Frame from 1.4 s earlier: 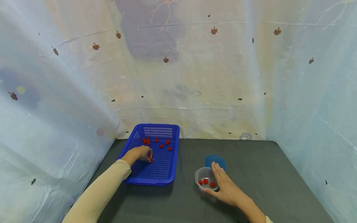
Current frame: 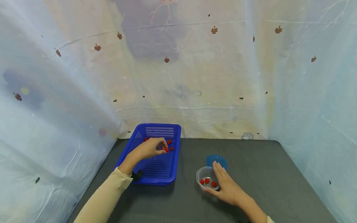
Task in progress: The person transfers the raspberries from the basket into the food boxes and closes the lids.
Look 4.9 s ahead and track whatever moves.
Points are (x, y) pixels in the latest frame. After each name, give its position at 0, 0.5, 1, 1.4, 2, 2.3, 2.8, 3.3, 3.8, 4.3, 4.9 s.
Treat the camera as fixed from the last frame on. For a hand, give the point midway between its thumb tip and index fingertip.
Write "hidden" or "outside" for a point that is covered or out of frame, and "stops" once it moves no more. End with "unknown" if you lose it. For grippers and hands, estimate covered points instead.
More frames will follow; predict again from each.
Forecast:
red raspberry: (166, 150) (174, 154) (183, 161) (191, 166) (201, 175) (205, 176) hidden hidden hidden hidden hidden
left hand: (163, 152) (171, 156) (180, 163) (190, 168) (199, 177) (203, 179) (204, 179) (200, 174) (190, 165) (180, 155) (165, 146)

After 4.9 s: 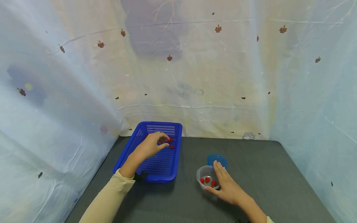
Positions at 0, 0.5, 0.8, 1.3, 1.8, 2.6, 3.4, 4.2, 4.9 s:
red raspberry: (153, 151) (153, 151) (153, 151) (153, 151) (153, 151) (153, 151) (154, 151) (159, 146) (170, 146)
left hand: (167, 144) (161, 139) (159, 138) (154, 141) (151, 145) (150, 151) (149, 152) (156, 147) (166, 147)

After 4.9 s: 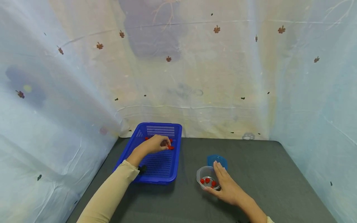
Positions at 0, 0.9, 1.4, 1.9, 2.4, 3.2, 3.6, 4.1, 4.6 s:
red raspberry: (170, 147) (186, 157) (194, 164) (202, 170) (207, 174) (214, 182) hidden hidden hidden
left hand: (166, 148) (184, 159) (192, 165) (200, 171) (204, 176) (192, 168) (180, 164) (164, 160) (151, 156)

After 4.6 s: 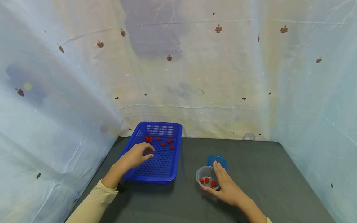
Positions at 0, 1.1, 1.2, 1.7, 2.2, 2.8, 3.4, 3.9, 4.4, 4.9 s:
red raspberry: (143, 154) (143, 154) (143, 154) (143, 154) (143, 154) (143, 154) (143, 154) (143, 154) (147, 152) (159, 146)
left hand: (151, 155) (136, 152) (136, 152) (136, 150) (139, 150) (140, 152) (140, 153) (139, 155) (143, 152) (156, 148)

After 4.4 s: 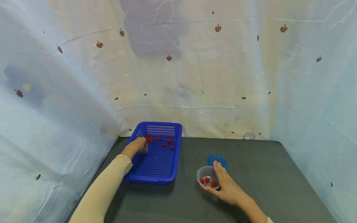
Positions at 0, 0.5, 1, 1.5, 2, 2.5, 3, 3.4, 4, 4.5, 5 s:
red raspberry: (147, 152) (159, 146) (167, 144) (176, 147) (188, 154) (199, 166) (203, 172) (205, 184) stops
left hand: (143, 152) (156, 148) (164, 146) (174, 149) (187, 157) (198, 169) (202, 175) (203, 176) (197, 163) (185, 144) (174, 134)

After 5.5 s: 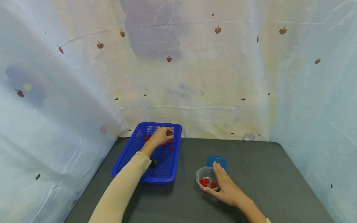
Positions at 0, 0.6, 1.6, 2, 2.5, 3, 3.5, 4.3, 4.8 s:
red raspberry: (172, 148) (172, 148) (172, 148) (172, 148) (171, 148) (172, 146) (174, 138) (182, 137) (188, 145)
left hand: (171, 136) (168, 144) (169, 149) (169, 149) (169, 149) (169, 147) (171, 140) (180, 139) (186, 146)

